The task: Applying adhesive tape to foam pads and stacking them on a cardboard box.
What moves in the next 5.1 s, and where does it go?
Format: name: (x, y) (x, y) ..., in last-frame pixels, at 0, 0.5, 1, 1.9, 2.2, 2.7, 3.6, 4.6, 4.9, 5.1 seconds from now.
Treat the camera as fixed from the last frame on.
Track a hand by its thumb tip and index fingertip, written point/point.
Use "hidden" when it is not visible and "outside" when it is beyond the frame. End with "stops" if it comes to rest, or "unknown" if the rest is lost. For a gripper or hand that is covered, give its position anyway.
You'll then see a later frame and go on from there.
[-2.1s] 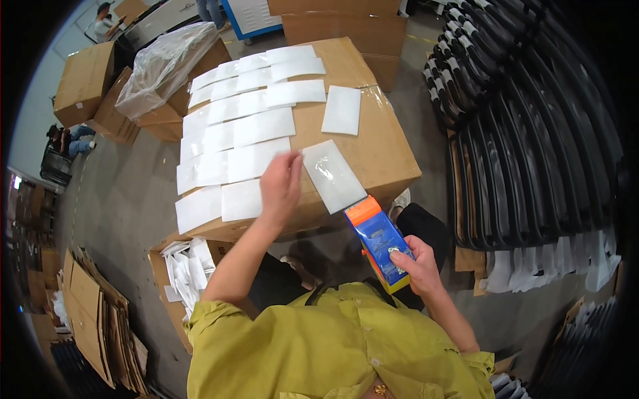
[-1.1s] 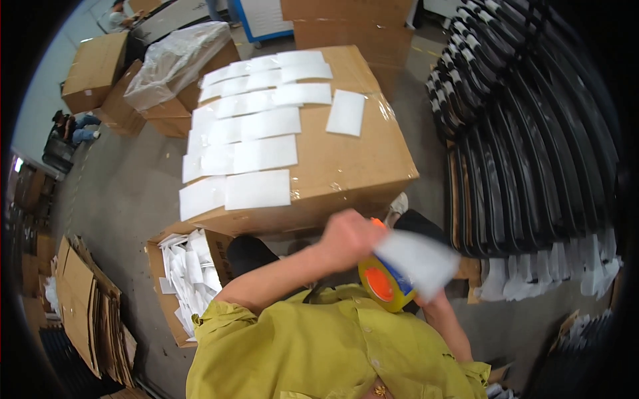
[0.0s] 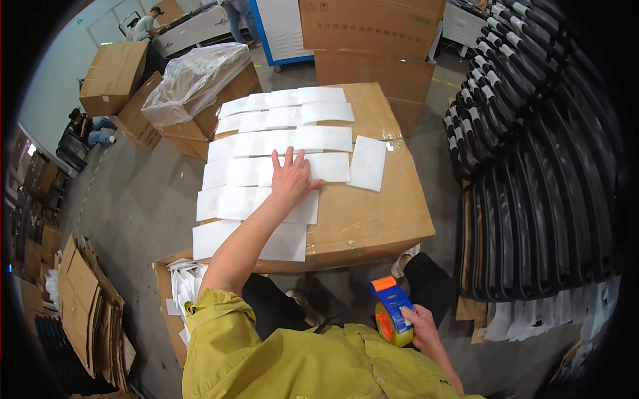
blue and orange tape dispenser: (393, 310) (396, 310) (396, 313) (395, 320) (388, 316) (379, 295) (376, 308) (394, 315) (386, 316) (386, 315)
white foam pad: (367, 164) (380, 159) (388, 193) (363, 231) (363, 231) (360, 230) (352, 244) (360, 243) (319, 197) (319, 201)
left hand: (324, 180)/(309, 159) (399, 190)/(385, 175) (382, 220)/(382, 214) (387, 279)/(382, 282) (372, 233)/(367, 232) (362, 207)/(359, 204) (357, 252)/(362, 256) (332, 257)/(339, 228) (310, 208)/(309, 184) (316, 212)/(311, 188)
right hand: (404, 309)/(399, 311) (408, 311)/(405, 313) (408, 316)/(405, 315) (403, 346)/(408, 330) (392, 345)/(399, 332) (388, 310)/(389, 306) (386, 324)/(389, 317) (407, 311)/(400, 312) (397, 314)/(391, 313) (396, 314)/(391, 314)

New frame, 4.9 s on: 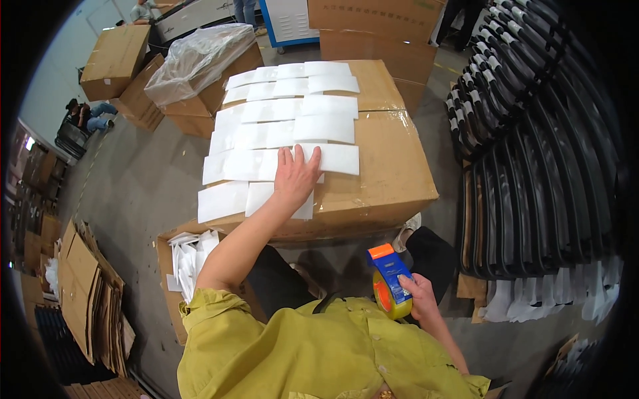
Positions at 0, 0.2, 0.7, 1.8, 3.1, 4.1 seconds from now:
blue and orange tape dispenser: (391, 280) (392, 280) hidden (385, 275) (353, 272) (393, 285)
bunch of white foam pads: hidden hidden hidden hidden (183, 289) (381, 117)
left hand: (317, 171)/(316, 147) (322, 175)/(318, 152) (332, 176)/(317, 156) (297, 243)/(275, 218) (187, 294)/(173, 290) (369, 135)/(399, 123)

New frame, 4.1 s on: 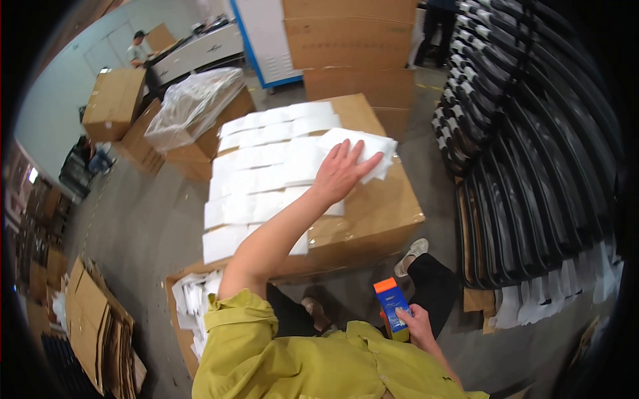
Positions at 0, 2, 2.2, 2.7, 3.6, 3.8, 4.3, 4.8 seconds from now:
blue and orange tape dispenser: (393, 307) (404, 314) (402, 314) (398, 315) (400, 305) (400, 302) (394, 275) (396, 283)
left hand: (351, 171)/(376, 155) (395, 274)/(393, 277) (390, 274)/(391, 276) (384, 268)/(383, 281) (377, 240)/(371, 244) (364, 209)/(357, 208) (355, 202)/(352, 197) (351, 246)/(356, 264)
right hand: (398, 312)/(396, 312) (415, 342)/(422, 321) (414, 343)/(421, 321) (410, 346)/(417, 323) (411, 330)/(416, 316) (411, 326)/(416, 314) (403, 288)/(406, 284) (406, 294)/(409, 290)

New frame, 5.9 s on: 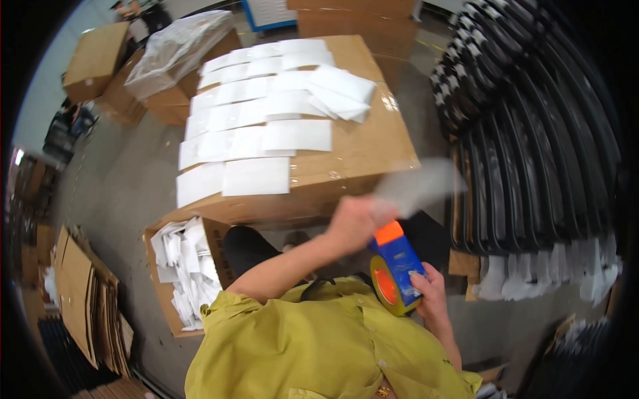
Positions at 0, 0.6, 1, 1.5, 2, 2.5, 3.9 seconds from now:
blue and orange tape dispenser: (397, 267) (371, 239) (397, 257) (388, 259) (390, 251) (399, 254) (410, 265)
white foam pad: (419, 187) (429, 320) (307, 175) (294, 169) (298, 164) stops
white foam pad: hidden hidden hidden hidden (341, 79) (358, 75) (367, 157)
left hand: (392, 216)/(391, 212) (381, 273)/(392, 266) (288, 191)/(287, 162) (297, 188)/(278, 163) (359, 115)/(350, 92) (353, 88)/(364, 78) (398, 223)/(398, 230)
right hand: (409, 277)/(406, 268) (402, 240)/(395, 249) (412, 252)/(410, 257) (403, 255)/(401, 261) (405, 249)/(404, 254) (413, 255)/(412, 258) (426, 294)/(428, 272)

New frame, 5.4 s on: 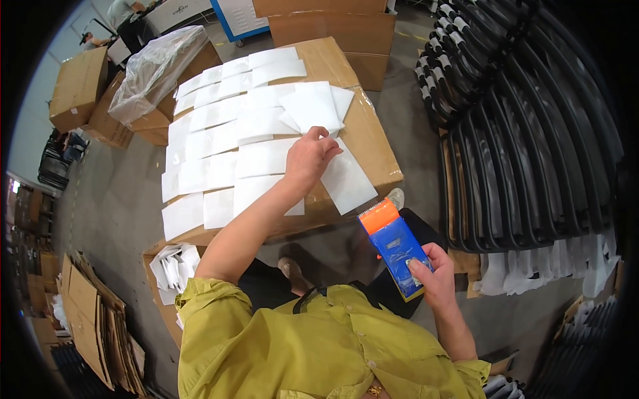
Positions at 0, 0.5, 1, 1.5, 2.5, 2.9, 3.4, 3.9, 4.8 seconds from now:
blue and orange tape dispenser: (395, 247) (389, 246) (384, 265) (391, 285) (394, 252) (395, 248) (394, 250) (394, 259) (401, 289)
white foam pad: (344, 178) (345, 178) (344, 181) (348, 178) (306, 34) (303, 51) stops
white foam pad: (316, 105) (316, 105) (316, 105) (316, 105) (316, 105) (316, 105) (316, 105) (314, 114) (324, 169)
left hand: (339, 152)/(332, 152) (318, 161)/(312, 159) (358, 197)/(359, 198) (362, 193)/(364, 192) (298, 47)/(293, 33) (298, 61)/(292, 52) (317, 61)/(307, 50) (313, 104)/(319, 76) (386, 254)/(384, 257)
right hand: (412, 262)/(414, 257) (405, 257)/(408, 254) (399, 280)/(402, 275) (403, 310)/(409, 301) (413, 251)/(409, 259) (414, 250)/(405, 257) (414, 250)/(405, 256) (408, 263)/(407, 267) (419, 317)/(419, 295)

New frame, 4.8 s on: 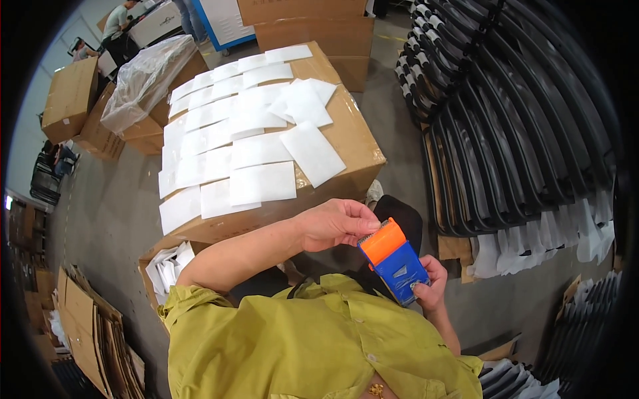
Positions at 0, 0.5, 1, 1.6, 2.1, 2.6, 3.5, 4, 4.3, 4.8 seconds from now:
blue and orange tape dispenser: (394, 261) (382, 252) (370, 236) (367, 220) (373, 247) (371, 229) (379, 237) (377, 238) (376, 241) (384, 248)
white foam pad: (313, 154) (313, 154) (313, 154) (313, 154) (331, 173) (437, 302) (295, 70) stops
white foam pad: (308, 104) (308, 104) (308, 104) (308, 104) (308, 104) (308, 104) (308, 104) (308, 104) (304, 107) (311, 116)
left hand: (376, 222)/(374, 227) (356, 204)/(357, 215) (310, 137)/(306, 137) (292, 137)/(285, 126) (342, 189)/(345, 193) (397, 252)/(408, 241) (285, 83)/(281, 74) (302, 87)/(296, 74) (307, 121)/(295, 91) (303, 105)/(306, 94)
right hand: (415, 286)/(412, 267) (402, 277)/(402, 259) (390, 250)/(390, 245) (383, 223)/(383, 225) (391, 252)/(391, 250) (407, 246)/(403, 251) (393, 236)/(391, 242) (393, 237)/(392, 246) (389, 241)/(389, 247) (398, 250)/(398, 253)

